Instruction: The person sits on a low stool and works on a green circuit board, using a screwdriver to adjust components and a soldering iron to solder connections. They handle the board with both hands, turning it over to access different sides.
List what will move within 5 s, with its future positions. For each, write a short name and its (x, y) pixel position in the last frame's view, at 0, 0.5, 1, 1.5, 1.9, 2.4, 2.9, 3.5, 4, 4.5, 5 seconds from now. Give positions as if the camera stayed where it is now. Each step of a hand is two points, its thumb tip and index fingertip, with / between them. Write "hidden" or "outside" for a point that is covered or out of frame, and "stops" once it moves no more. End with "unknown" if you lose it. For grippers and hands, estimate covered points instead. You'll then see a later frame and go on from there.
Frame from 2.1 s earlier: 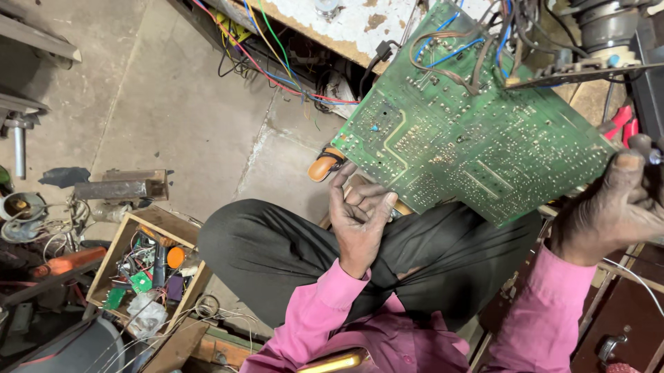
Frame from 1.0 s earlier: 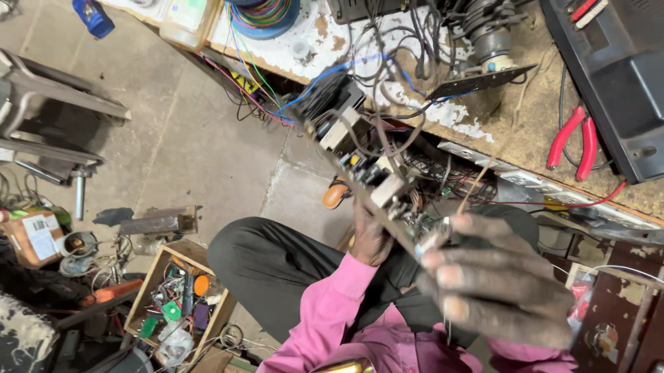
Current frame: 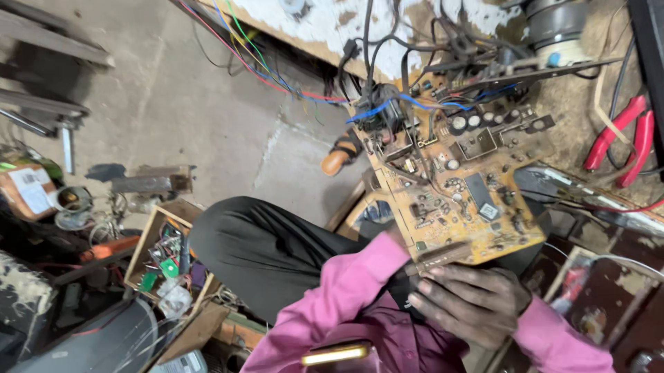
green and tan circuit board: (451, 166) (451, 149) (448, 143) (448, 143) (433, 141) (433, 146) (432, 146) (433, 144) (432, 149) stops
small blue capacitor: (468, 265) (479, 258) (463, 255) (590, 230) hidden hidden hidden hidden hidden hidden hidden
left hand: (441, 181)/(466, 174) (384, 194)/(401, 192) (441, 257)/(446, 240) (339, 191)/(337, 185) (393, 187)/(386, 168) (392, 194)/(381, 178) (388, 193)/(377, 179) (385, 191)/(377, 174) stops
right hand: (435, 306)/(417, 294) (463, 266)/(481, 251) (461, 259)/(478, 244) (560, 238)/(583, 221) (498, 176)/(454, 133) (545, 157)/(493, 141) (505, 178)/(497, 154) (451, 167)/(467, 139) (458, 149)/(448, 139) (438, 146)/(437, 129) (435, 149)/(441, 124)

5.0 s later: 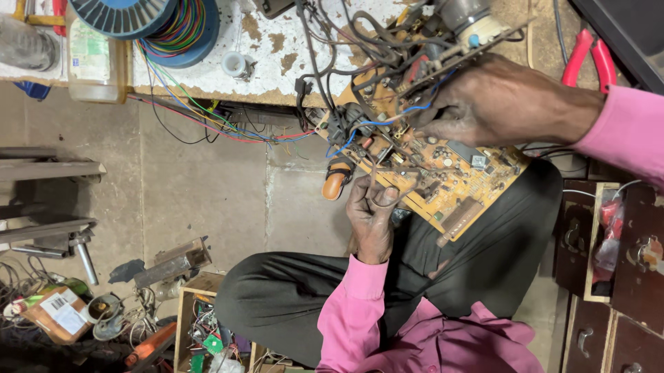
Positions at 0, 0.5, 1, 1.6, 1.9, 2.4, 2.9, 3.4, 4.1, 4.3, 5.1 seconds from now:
small blue capacitor: hidden hidden hidden (420, 130) hidden hidden hidden hidden (434, 143) (422, 133) (427, 141)
left hand: (393, 190)/(383, 179) (395, 193)/(383, 179) (392, 193)/(380, 181) (391, 191)/(379, 176) (393, 191)/(382, 177) (393, 190)/(381, 177) (398, 193)/(386, 182) (399, 193)/(385, 180) (397, 198)/(379, 176) (398, 195)/(379, 174) (345, 174)/(350, 161)
right hand: (426, 137)/(422, 112) (438, 140)/(436, 116) (435, 141)/(431, 123) (438, 141)/(432, 121) (439, 142)/(430, 120) (432, 139)/(420, 119) (438, 135)/(421, 101) (438, 139)/(434, 111) (473, 143)/(438, 120) (462, 162)/(428, 134) (475, 250)/(513, 213)

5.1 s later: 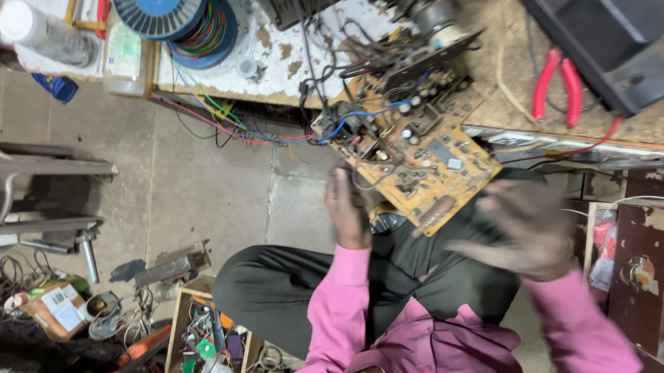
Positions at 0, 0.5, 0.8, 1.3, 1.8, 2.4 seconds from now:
green and tan circuit board: (410, 140) (408, 159) (387, 193) (401, 143) (439, 74) (457, 81)
left hand: (339, 170)/(345, 160) (298, 147)/(301, 118) (257, 199)/(254, 169) (304, 127)/(272, 106) (344, 66)/(309, 39) (369, 80)/(330, 56)
right hand: (452, 238)/(481, 198) (449, 202)/(447, 207) (460, 226)/(500, 170) (458, 135)/(466, 140) outside (543, 26)/(530, 25)

